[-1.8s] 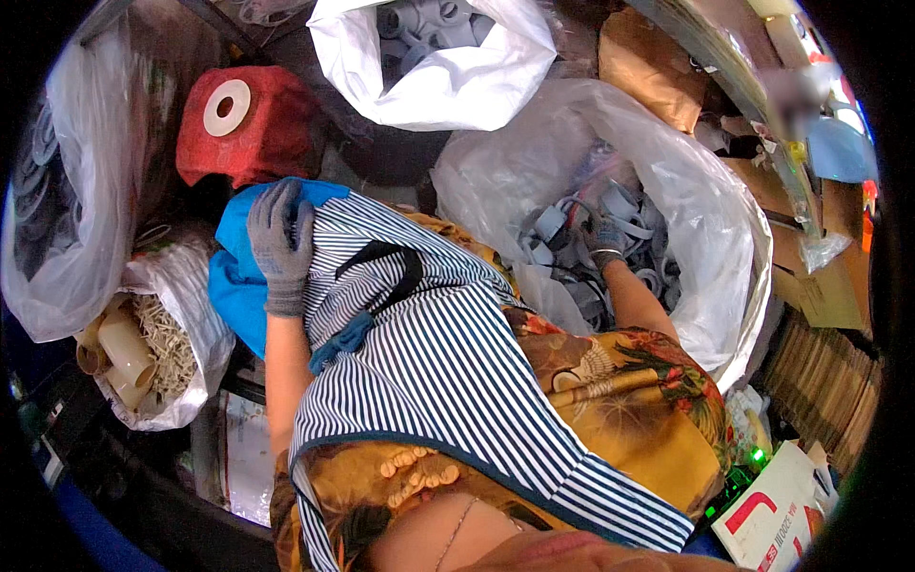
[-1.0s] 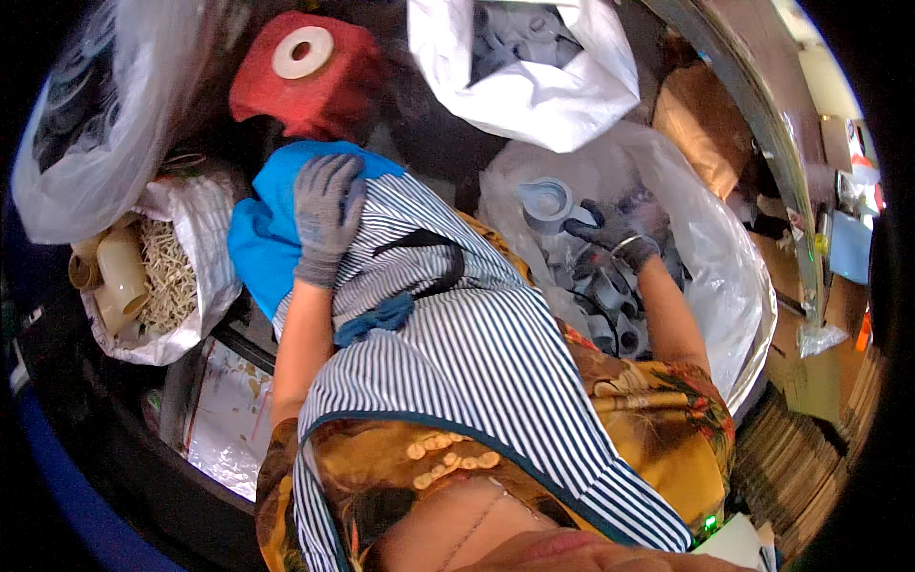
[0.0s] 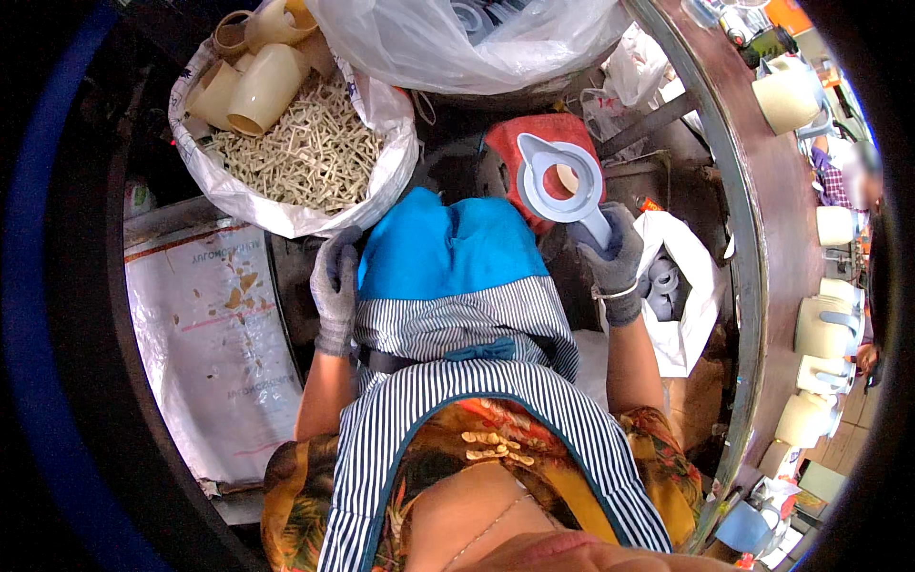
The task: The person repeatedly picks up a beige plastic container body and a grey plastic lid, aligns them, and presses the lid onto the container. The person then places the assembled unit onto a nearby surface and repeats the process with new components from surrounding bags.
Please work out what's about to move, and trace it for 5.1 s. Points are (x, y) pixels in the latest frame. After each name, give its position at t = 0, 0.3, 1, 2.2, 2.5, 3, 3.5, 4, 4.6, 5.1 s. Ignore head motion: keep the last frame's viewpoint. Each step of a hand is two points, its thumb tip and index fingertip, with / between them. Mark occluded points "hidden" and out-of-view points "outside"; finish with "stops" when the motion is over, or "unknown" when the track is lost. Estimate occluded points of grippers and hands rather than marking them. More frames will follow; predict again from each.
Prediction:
grey jug top with spout and handle: (560, 180) (577, 149) (581, 148) (568, 153) (568, 153) (568, 153) (594, 137) (517, 206) (499, 214) (497, 221)
beige plastic jug body: hidden hidden (212, 247) (422, 295) (439, 297) (458, 285) (460, 274) (483, 297) (481, 298) (480, 305)
beige plastic sprue: hidden hidden hidden (438, 246) (453, 262) hidden hidden hidden hidden hidden
left hand: (346, 250)/(351, 234) (353, 246)/(354, 229) (218, 273)/(177, 281) (407, 302)/(414, 220) (442, 255)/(453, 211) (430, 235)/(452, 214) (435, 209)/(458, 196) (449, 189)/(488, 203) (456, 201)/(477, 200) (491, 231)/(490, 209)
right hand: (570, 238)/(595, 214) (595, 178)/(593, 184) (583, 165)/(605, 155) (458, 318)/(447, 267) (449, 315)/(444, 278) (383, 172)/(379, 104) (605, 159)/(621, 155) (560, 204)/(552, 220) (546, 208)/(534, 210) (536, 219)/(529, 211)

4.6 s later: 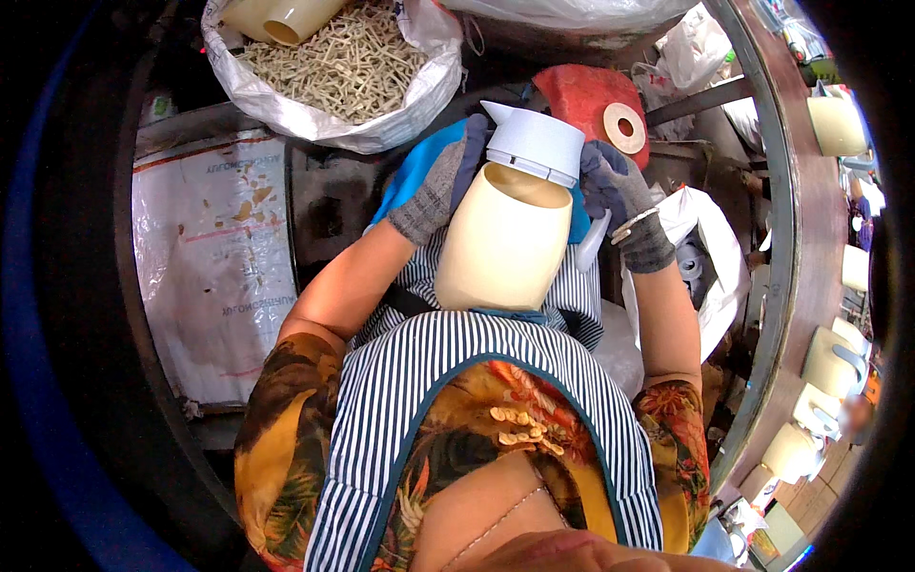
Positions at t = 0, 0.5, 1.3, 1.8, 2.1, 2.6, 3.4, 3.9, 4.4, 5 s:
grey jug top with spout and handle: (538, 144) (534, 153) (540, 143) (549, 136) (546, 139) (537, 147) (533, 155) (695, 65) (657, 79) (619, 89)
beige plastic jug body: (503, 240) (501, 246) (505, 233) (509, 230) (507, 232) (502, 234) (498, 245) (652, 114) (640, 121) (647, 74)
tape roll with white side: (623, 127) (623, 127) (623, 127) (623, 127) (623, 127) (623, 127) (623, 121) (659, 190) (682, 69) (655, 155)
left hand: (489, 128)/(512, 134) (525, 164)/(525, 145) (526, 115)/(537, 152) (525, 103)/(544, 143) (520, 115)/(534, 147) (507, 143)/(516, 149) (502, 174)/(496, 144) (656, 115)/(655, 32) (649, 130)/(644, 58) (606, 126)/(619, 83)
right hand: (588, 154)/(574, 154) (575, 166)/(567, 157) (573, 155)/(561, 149) (584, 147)/(570, 147) (573, 144)/(565, 155) (563, 152)/(558, 156) (592, 132)/(615, 112) (650, 189)/(670, 179) (672, 54)/(689, 36) (641, 156)/(663, 134)

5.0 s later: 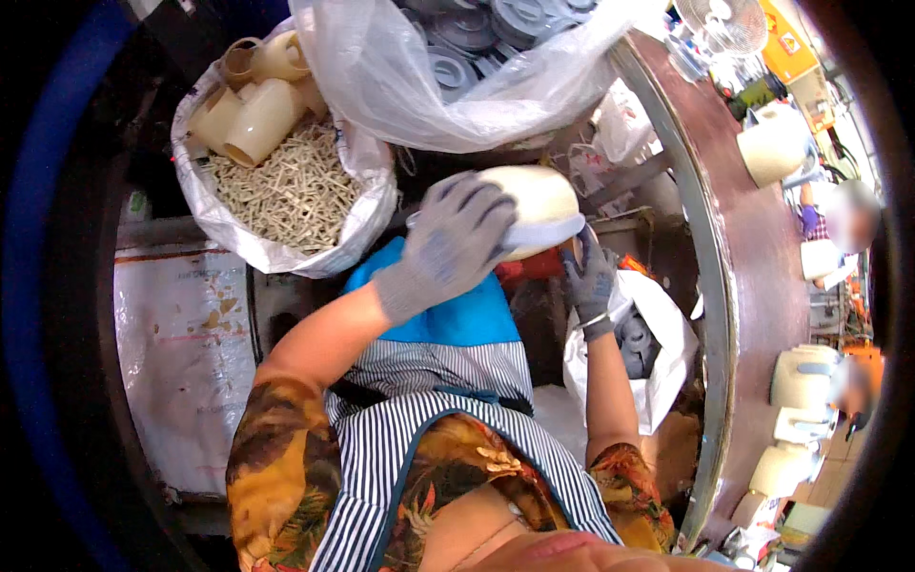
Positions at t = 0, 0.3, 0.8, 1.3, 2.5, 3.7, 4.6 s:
grey jug top with spout and handle: (493, 239) (324, 266) (296, 291) (281, 332) (325, 375) hidden hidden
beige plastic jug body: (529, 207) (379, 217) (340, 237) (357, 290) (425, 343) hidden hidden
round grey jug base: hidden hidden hidden (467, 329) (521, 332) hidden hidden
tape roll with white side: (576, 250) (531, 224) stops
left hand: (506, 253)/(513, 211) (371, 318)/(380, 307) (330, 314)/(320, 285) (269, 328)/(262, 299) (339, 398)/(330, 355) (411, 253)/(409, 230) (489, 353)/(500, 309)
right hand: (564, 254)/(583, 226) (488, 74)/(486, 43) (478, 58)/(446, 36) (468, 359)/(477, 326) (470, 338)/(475, 298) (566, 426)/(562, 419) (558, 372)/(587, 335)

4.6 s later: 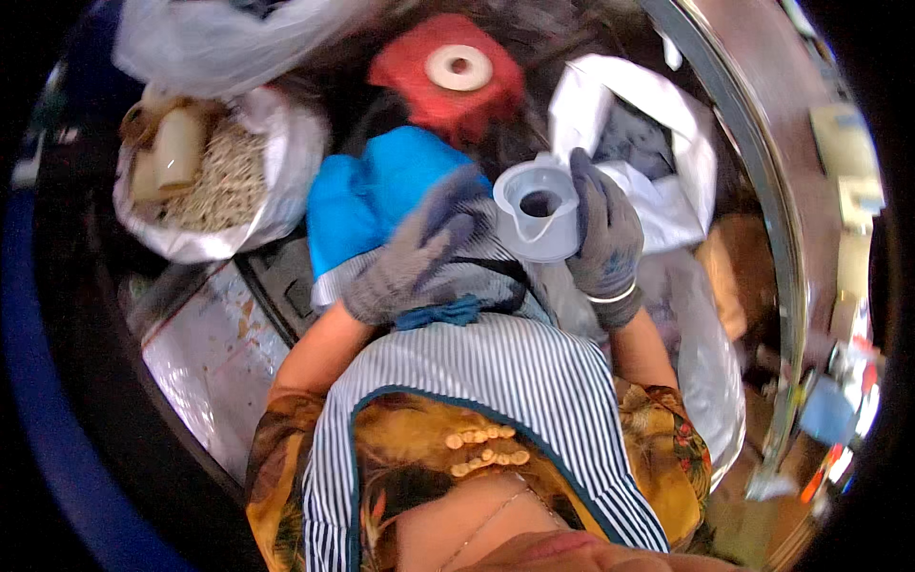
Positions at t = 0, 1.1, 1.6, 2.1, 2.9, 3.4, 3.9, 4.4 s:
grey jug top with spout and handle: (539, 209) (442, 50) (442, 50) (413, 47) (413, 47) (413, 47) (413, 47) (466, 33)
beige plastic jug body: hidden hidden hidden (204, 285) (334, 237) (372, 169) (359, 174) (402, 213)
beige plastic sprue: hidden hidden hidden hidden (291, 252) (332, 169) hidden hidden
left hand: (456, 228)/(451, 172) (269, 255)/(270, 239) (223, 343)/(221, 345) (176, 299)/(159, 344) (319, 331)/(252, 305) (376, 217)/(360, 190) (224, 196)/(213, 165) (344, 168)/(345, 135)
right hand: (557, 220)/(569, 161) (530, 57)/(551, 50) (503, 42)/(515, 31) (555, 53)/(570, 30) (340, 302)/(258, 193) (374, 235)/(348, 130) (356, 221)/(366, 110) (484, 50)/(507, 32)

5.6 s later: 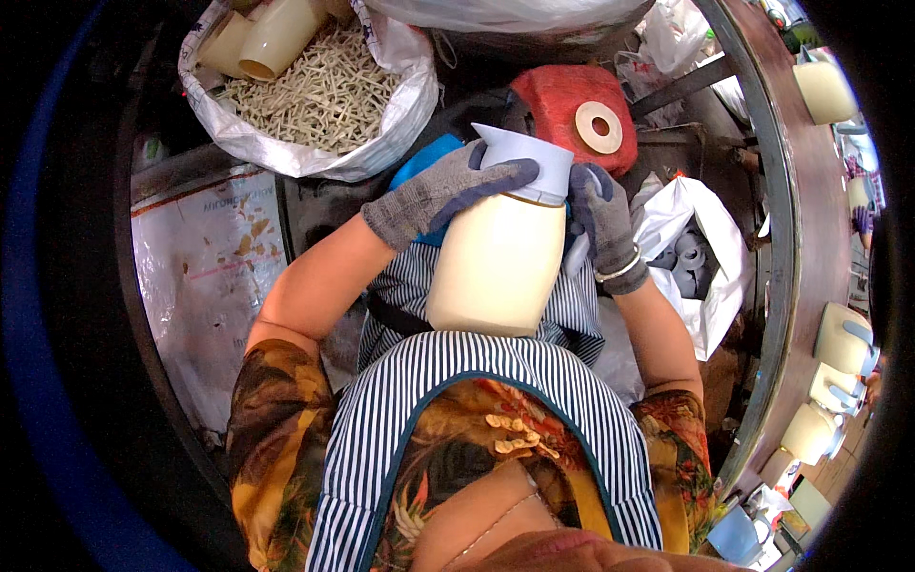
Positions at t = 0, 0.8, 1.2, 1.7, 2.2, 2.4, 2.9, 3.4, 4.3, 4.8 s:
tape roll with white side: (598, 127) (611, 127) (618, 134) (835, 142) (735, 155) (645, 146) (607, 118) stops
grey jug top with spout and handle: (525, 163) (493, 119) (593, 17) (622, 81) (637, 80) (648, 79) (319, 149) (335, 154) (321, 256) (338, 244)
beige plastic jug body: (496, 265) (480, 237) (569, 110) (585, 132) (596, 120) (594, 115) (429, 145) (444, 161) (423, 198) (455, 240)
round grey jug base: hidden hidden hidden hidden hidden hidden hidden outside (567, 199) (572, 251)
left hand: (520, 177)/(520, 158) (494, 146)/(485, 106) (603, 65)/outside (619, 127)/(604, 43) (654, 96)/(644, 34) (664, 93)/(652, 66) (314, 153)/(302, 125) (341, 162)/(332, 132) (303, 226)/(311, 203) (324, 190)/(355, 184)
right hand: (572, 171)/(566, 176) (586, 130)/(620, 110) (584, 158)/(601, 132) (729, 123)/(747, 108) (737, 158)/(748, 145) (633, 150)/(653, 133) outside outside (573, 204)/(577, 169) (553, 274)/(559, 235)

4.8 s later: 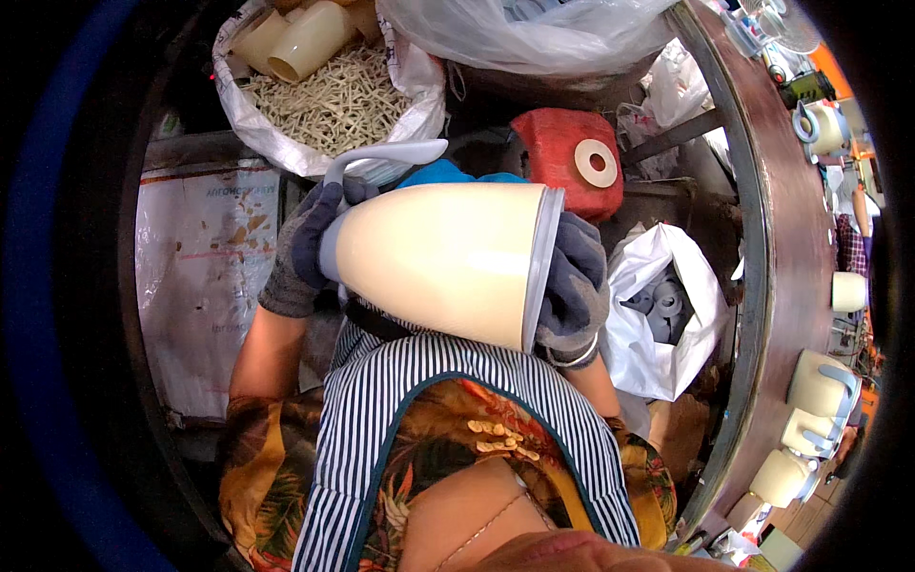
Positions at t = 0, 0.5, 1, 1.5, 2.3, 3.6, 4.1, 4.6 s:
grey jug top with spout and handle: (333, 240) (326, 226) (338, 224) (340, 226) (354, 203) hidden hidden hidden
beige plastic jug body: (440, 260) (453, 256) (456, 266) (473, 265) (478, 230) hidden hidden hidden
round grey jug base: (543, 269) (560, 270) (565, 282) (588, 284) (583, 243) hidden hidden hidden
clear plastic bag of grey discs: (522, 29) (522, 29) (522, 29) (522, 29) (522, 29) outside outside outside
left hand: (329, 190)/(358, 190) (320, 167)/(355, 170) (374, 226)/(372, 166) (339, 170)/(367, 161) (356, 203)/(358, 151) (568, 92)/(572, 40) (611, 52)/(618, 13) outside
right hand: (524, 289)/(533, 253) (530, 294)/(546, 261) (532, 311)/(552, 284) (543, 320)/(562, 300) (597, 242)/(612, 207) outside (624, 7)/outside (621, 3)/outside

